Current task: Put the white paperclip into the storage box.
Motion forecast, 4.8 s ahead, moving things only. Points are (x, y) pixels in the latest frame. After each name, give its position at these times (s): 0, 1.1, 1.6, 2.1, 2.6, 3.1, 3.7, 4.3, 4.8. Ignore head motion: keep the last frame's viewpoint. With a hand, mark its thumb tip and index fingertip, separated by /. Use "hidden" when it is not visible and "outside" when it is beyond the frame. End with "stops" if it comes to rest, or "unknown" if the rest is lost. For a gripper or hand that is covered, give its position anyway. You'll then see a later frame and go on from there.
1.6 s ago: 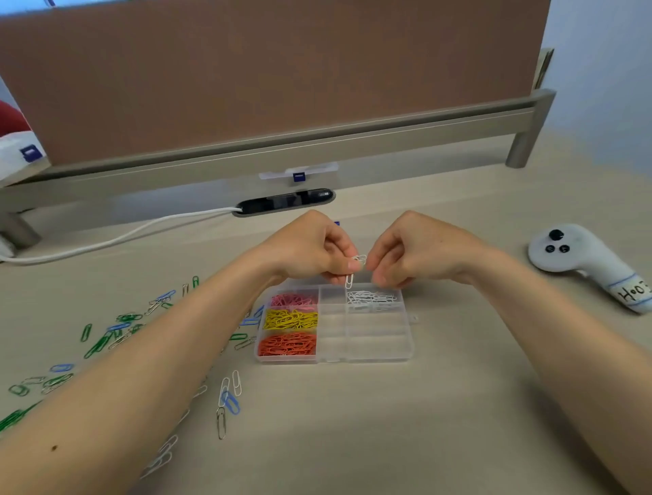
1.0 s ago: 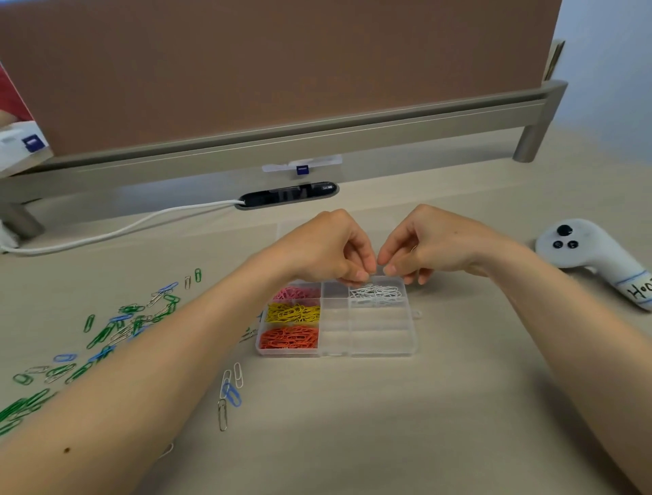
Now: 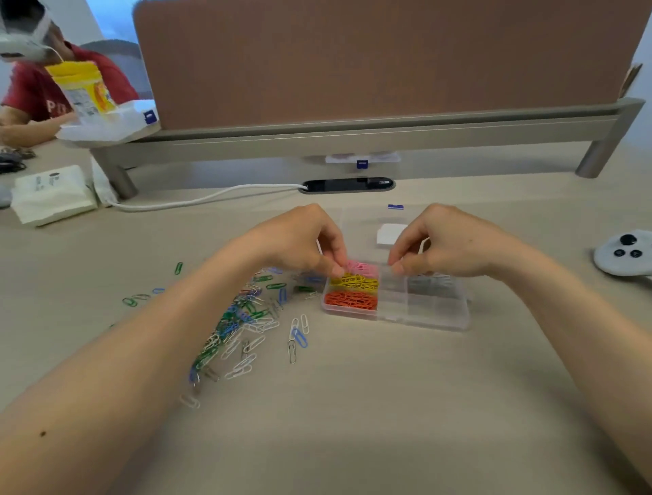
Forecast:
white paperclip: (305, 324) (304, 335) (309, 311) (441, 269) hidden hidden hidden hidden hidden
white paperclip: (294, 328) (295, 338) (302, 311) (424, 263) hidden hidden hidden hidden hidden
left hand: (344, 273)/(345, 266) (296, 335)/(291, 325) (298, 307)/(295, 309) (418, 262)/(419, 257) (284, 286)/(282, 280) (239, 338)/(247, 322) (235, 357)/(231, 337) (247, 343)/(249, 323) (242, 334)/(241, 340)
right hand: (392, 271)/(389, 268) (306, 332)/(308, 324) (319, 307)/(323, 313) (444, 263)/(443, 269) (335, 286)/(335, 285) (251, 338)/(261, 329) (270, 330)/(272, 331) (261, 353)/(259, 342) (267, 350)/(268, 343)

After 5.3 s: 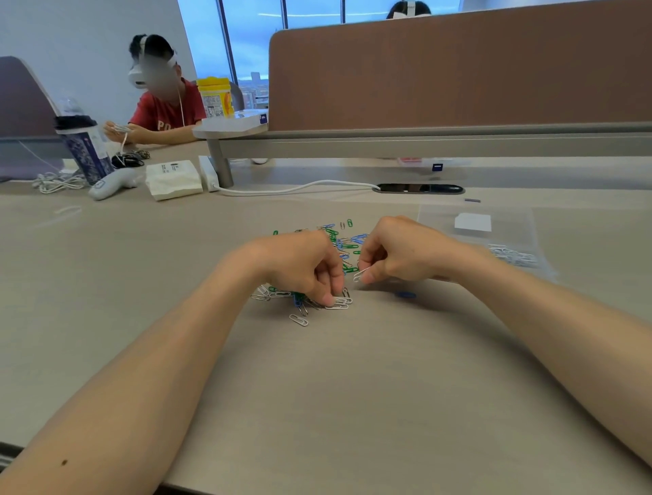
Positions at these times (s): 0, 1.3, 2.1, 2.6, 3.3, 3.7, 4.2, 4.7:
small bunch of white paperclips: (360, 276) (349, 285) (513, 227) (518, 241) hidden hidden hidden hidden
small bunch of white paperclips: (341, 301) (301, 316) (463, 229) (514, 236) hidden hidden hidden hidden
left hand: (330, 301)/(337, 294) (291, 317)/(300, 314) (452, 228)/(451, 232) (512, 239)/(509, 238) (481, 215)/(481, 215) (334, 220)/(329, 221) (284, 293)/(278, 283) (282, 281)/(279, 279)
right hand: (357, 280)/(364, 273) (355, 281)/(368, 278) (509, 235)/(519, 239) (518, 246)/(520, 238) (497, 226)/(512, 239) (356, 247)/(364, 247) (295, 282)/(292, 274) (300, 277)/(303, 274)

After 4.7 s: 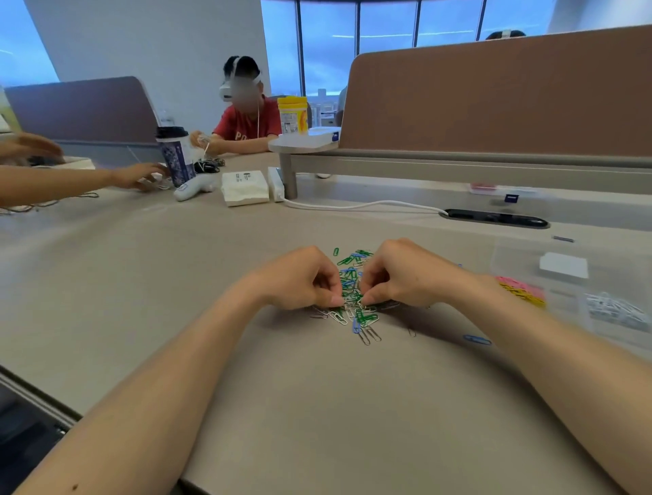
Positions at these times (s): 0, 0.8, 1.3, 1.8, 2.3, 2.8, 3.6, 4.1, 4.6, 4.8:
small bunch of white paperclips: hidden (331, 303) (343, 318) (349, 300) (355, 292) (356, 304) (338, 272) (345, 286) (337, 282) (331, 279)
small bunch of white paperclips: hidden hidden hidden hidden (377, 320) (371, 322) (360, 310) (359, 315) (365, 286) (372, 284)
left hand: (341, 301)/(338, 300) (328, 304)/(326, 302) (340, 315)/(340, 311) (341, 300)/(340, 300) (348, 291)/(349, 293) (350, 309)/(356, 304) (338, 280)/(339, 277) (345, 295)/(343, 292) (339, 290)/(336, 291) (331, 288)/(331, 288)
right hand: (360, 301)/(364, 298) (365, 327)/(367, 316) (371, 311)/(378, 306) (374, 308)/(377, 306) (378, 294)/(373, 291) (370, 325)/(379, 319) (360, 304)/(368, 308) (364, 311)/(369, 314) (372, 290)/(377, 295) (375, 286)/(381, 292)

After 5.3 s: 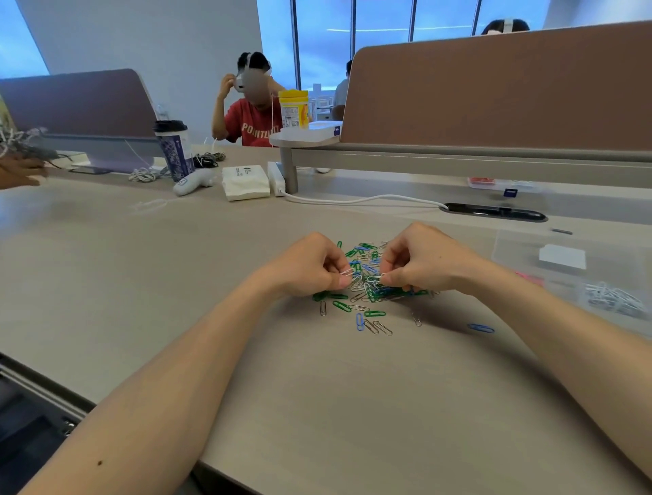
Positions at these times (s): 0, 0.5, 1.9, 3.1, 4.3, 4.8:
small bunch of white paperclips: (347, 272) (358, 278) (362, 300) (609, 268) hidden hidden
small bunch of white paperclips: (374, 279) (382, 295) (386, 281) (609, 286) hidden hidden
left hand: (347, 281)/(347, 282) (357, 286)/(356, 282) (350, 298)/(352, 300) (606, 274)/(608, 272) (459, 248)/(453, 249) (362, 286)/(360, 281)
right hand: (383, 279)/(385, 281) (386, 289)/(384, 293) (391, 279)/(391, 282) (614, 291)/(614, 285) (497, 260)/(498, 264) (377, 279)/(377, 276)

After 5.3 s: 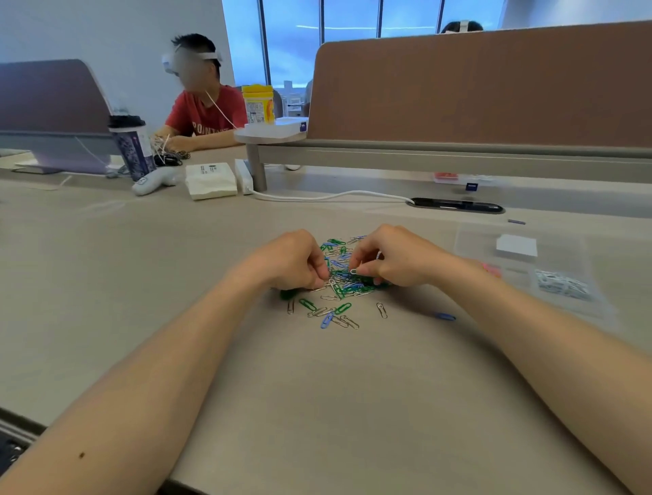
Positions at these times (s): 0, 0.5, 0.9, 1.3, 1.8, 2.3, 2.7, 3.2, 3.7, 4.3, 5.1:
small bunch of white paperclips: (354, 272) (366, 280) (365, 279) (366, 270) (365, 284) (368, 274) (364, 276) (362, 284) (364, 284) (376, 273) (371, 269)
left hand: (319, 282)/(326, 280) (315, 277)/(320, 280) (326, 284)/(326, 281) (324, 276)/(325, 275) (325, 284)/(334, 285) (322, 282)/(322, 282) (323, 283)/(327, 274) (341, 284)/(344, 282) (331, 283)/(326, 288) (336, 286)/(339, 286) (340, 290)/(343, 288)
right hand: (356, 269)/(354, 272) (360, 289)/(361, 284) (358, 288)/(357, 281) (360, 278)/(369, 281) (359, 293)/(356, 284) (363, 282)/(371, 282) (359, 287)/(362, 278) (361, 289)/(377, 286) (360, 290)/(363, 288) (372, 279)/(372, 276) (367, 272)/(367, 273)

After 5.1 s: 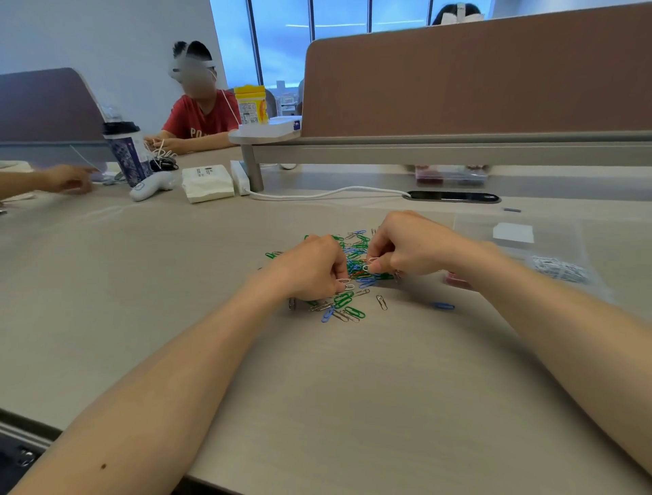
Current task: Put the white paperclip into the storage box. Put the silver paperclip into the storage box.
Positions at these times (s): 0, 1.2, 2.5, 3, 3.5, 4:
small bunch of white paperclips: (370, 262) (564, 252) hidden hidden hidden hidden
white paperclip: (343, 281) (552, 229) hidden hidden hidden hidden
left hand: (340, 284)/(343, 282) (553, 239)/(553, 232) (375, 250)/(375, 250) (357, 268)/(360, 259) (354, 265)/(352, 260) (353, 273)/(352, 268)
right hand: (367, 265)/(366, 266) (560, 258)/(564, 252) (415, 260)/(419, 258) (368, 255)/(370, 254) (374, 264)/(377, 263) (364, 263)/(368, 263)

